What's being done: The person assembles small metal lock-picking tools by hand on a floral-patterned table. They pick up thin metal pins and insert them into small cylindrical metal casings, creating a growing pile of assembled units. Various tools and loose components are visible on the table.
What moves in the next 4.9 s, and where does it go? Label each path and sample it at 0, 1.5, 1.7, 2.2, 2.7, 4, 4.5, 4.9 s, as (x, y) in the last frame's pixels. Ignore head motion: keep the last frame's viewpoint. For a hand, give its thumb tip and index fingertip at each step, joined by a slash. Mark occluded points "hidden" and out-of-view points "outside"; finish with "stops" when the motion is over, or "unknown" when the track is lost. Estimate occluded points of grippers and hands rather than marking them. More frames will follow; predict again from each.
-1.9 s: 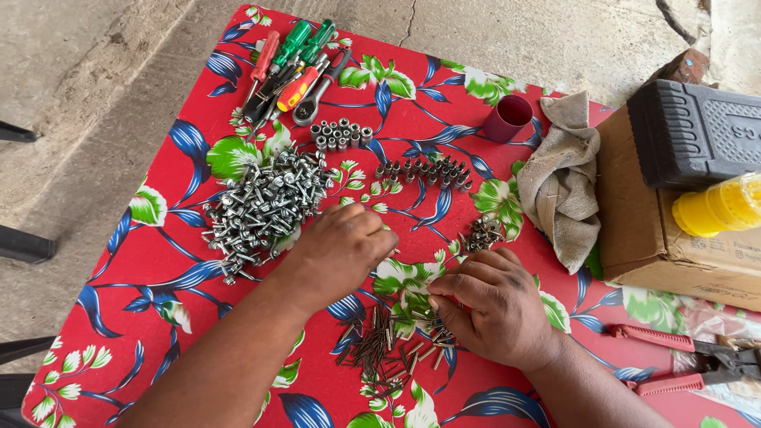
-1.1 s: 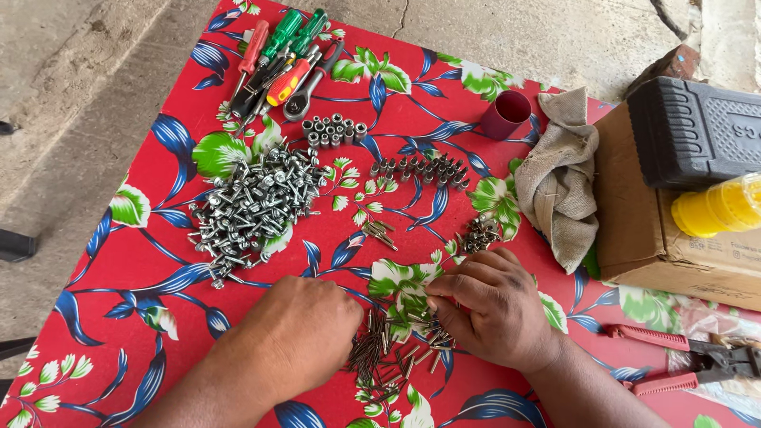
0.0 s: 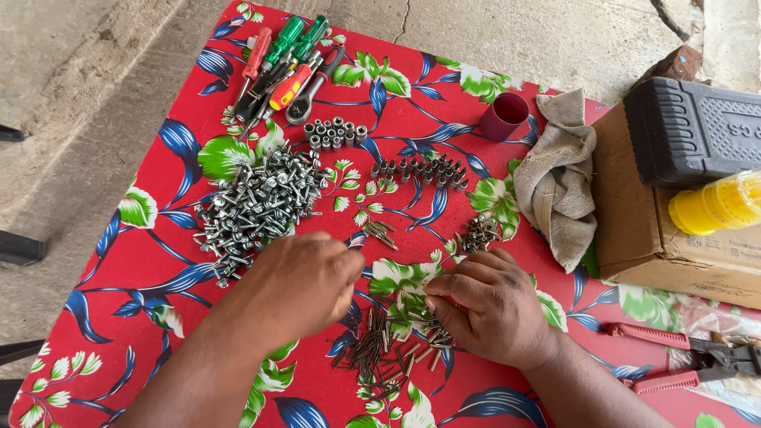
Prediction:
left hand: (345, 283)/(340, 277) (369, 257)/(369, 243) (380, 270)/(376, 254) (378, 236)/(372, 227) (401, 286)/(394, 284) (375, 320)/(369, 321) (368, 323)/(366, 319) (362, 330)/(365, 319)
right hand: (428, 301)/(433, 291) (442, 325)/(432, 310) (436, 322)/(434, 312) (436, 309)/(440, 302) (443, 247)/(441, 249) (411, 239)/(405, 229) (408, 245)/(399, 236) (407, 246)/(398, 237)

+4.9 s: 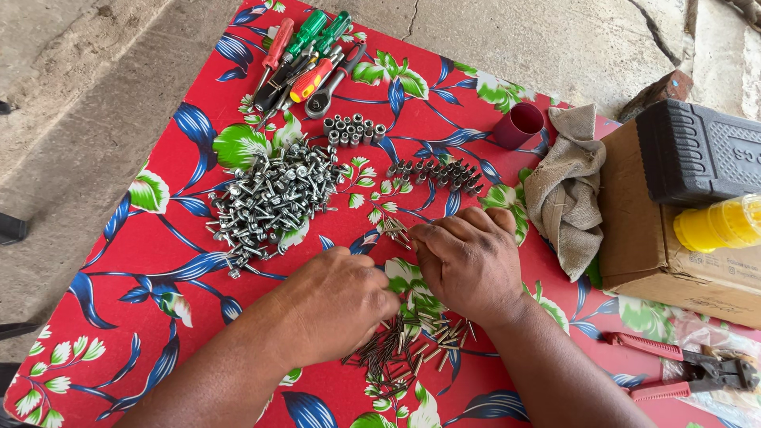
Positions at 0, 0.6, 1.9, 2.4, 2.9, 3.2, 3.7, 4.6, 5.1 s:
small cylindrical metal casing: hidden hidden (399, 265) (442, 220) (421, 229) (418, 229) (417, 230) hidden hidden
small cylindrical metal casing: hidden hidden hidden hidden hidden hidden hidden (421, 244) (429, 226)
left hand: (372, 327)/(375, 316) (380, 319)/(373, 318) (381, 270)/(371, 268) (379, 246)/(373, 226) (385, 286)/(389, 282) (420, 321)/(408, 319) (429, 317)/(417, 317) (416, 258)/(408, 257) (400, 230)/(391, 224)
right hand: (421, 245)/(413, 235) (419, 247)/(413, 237) (401, 277)/(408, 263) (455, 227)/(458, 228) (436, 230)/(439, 229) (432, 230)/(437, 227) (429, 235)/(432, 231) (417, 276)/(425, 251) (438, 227)/(443, 222)

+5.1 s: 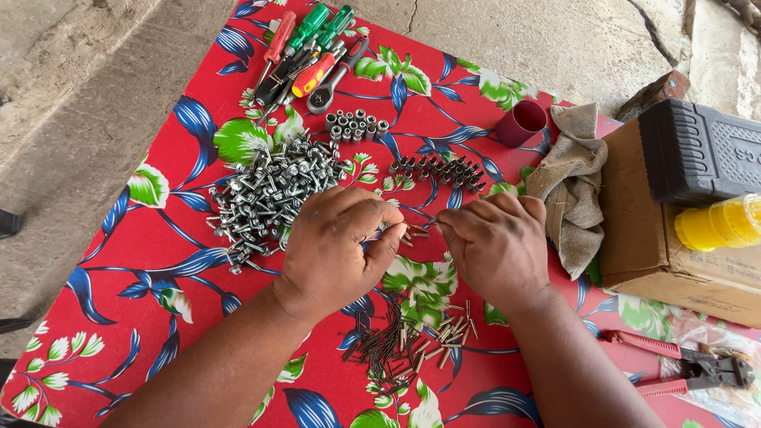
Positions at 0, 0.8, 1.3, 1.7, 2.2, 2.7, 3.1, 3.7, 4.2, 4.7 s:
small cylindrical metal casing: hidden hidden hidden hidden hidden hidden hidden hidden (445, 275) (442, 230)
left hand: (402, 227)/(393, 221) (412, 257)/(408, 248) (411, 257)/(407, 246) (410, 257)/(405, 248) (407, 250)/(403, 241) (402, 262)/(399, 255) (399, 263)/(404, 256) (399, 261)/(401, 253) (399, 268)/(400, 258) (420, 282)/(413, 281)
right hand: (439, 225)/(443, 220) (471, 273)/(470, 279) (443, 301)/(442, 290) (435, 306)/(441, 298) (426, 287)/(434, 284) (429, 237)/(436, 234) (467, 313)/(466, 304) (451, 300)/(447, 288) (431, 282)/(438, 276) (447, 236)/(455, 227)

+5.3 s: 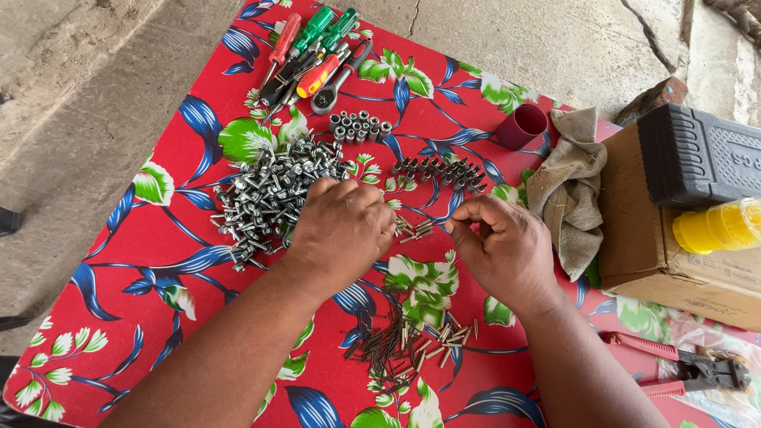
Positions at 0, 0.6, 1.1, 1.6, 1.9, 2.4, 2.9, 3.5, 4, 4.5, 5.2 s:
left hand: (389, 227)/(381, 225) (396, 234)/(384, 229) (396, 239)/(383, 228) (396, 239)/(381, 227) (398, 241)/(384, 233) (406, 278)/(396, 273) (417, 270)/(407, 272) (377, 245)/(367, 236) (384, 231)/(369, 226) stops
right hand: (453, 226)/(462, 222) (455, 258)/(460, 257) (460, 306)/(471, 289) (453, 297)/(464, 291) (453, 291)/(460, 290) (434, 259)/(432, 255) (446, 226)/(450, 221) (449, 223)/(452, 219) (442, 269)/(441, 265) (432, 339)/(442, 327) (436, 321)/(443, 322)

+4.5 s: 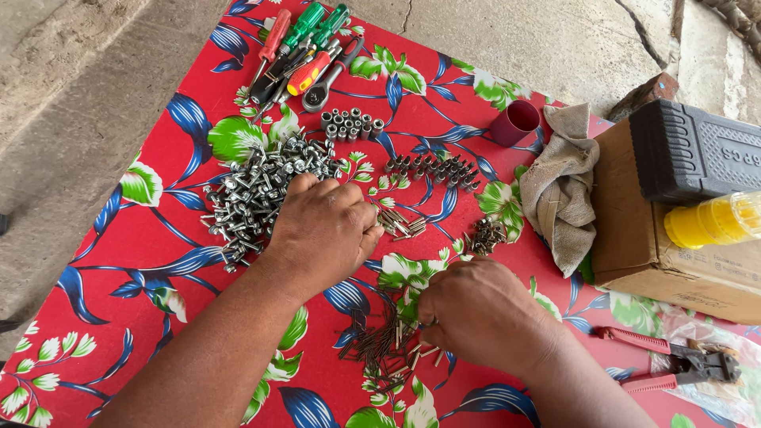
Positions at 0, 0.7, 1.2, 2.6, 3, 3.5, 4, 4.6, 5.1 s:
left hand: (379, 232)/(365, 225) (383, 235)/(366, 226) (391, 273)/(383, 257) (427, 304)/(421, 302) (425, 303)/(411, 303) (372, 230)/(366, 221) (372, 235)/(364, 229) (378, 236)/(365, 229) (381, 238)/(368, 229)
right hand: (429, 340)/(439, 327) (433, 321)/(439, 322) (425, 292)/(433, 289) (425, 256)/(411, 233) (422, 264)/(408, 235) (435, 226)/(427, 218) (429, 242)/(432, 236) (440, 291)/(441, 280) (435, 306)/(427, 280)

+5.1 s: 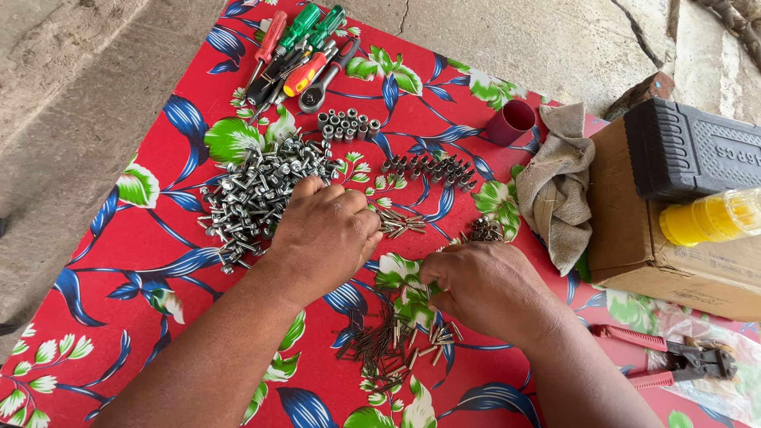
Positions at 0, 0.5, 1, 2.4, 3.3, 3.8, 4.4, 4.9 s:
small cylindrical metal casing: hidden (411, 243) (411, 224) hidden hidden hidden hidden hidden
small cylindrical metal casing: hidden hidden hidden hidden hidden hidden (408, 295) (416, 249)
left hand: (378, 237)/(365, 229) (389, 252)/(374, 240) (386, 246)/(377, 246) (386, 253)/(379, 242) (384, 248)/(378, 244) stops
right hand: (433, 305)/(425, 279) (420, 247)/(426, 238) (419, 230)/(424, 225) (440, 300)/(437, 294) (435, 249)/(419, 237) (466, 302)/(462, 300) (440, 302)/(425, 290) (429, 235)/(435, 229)

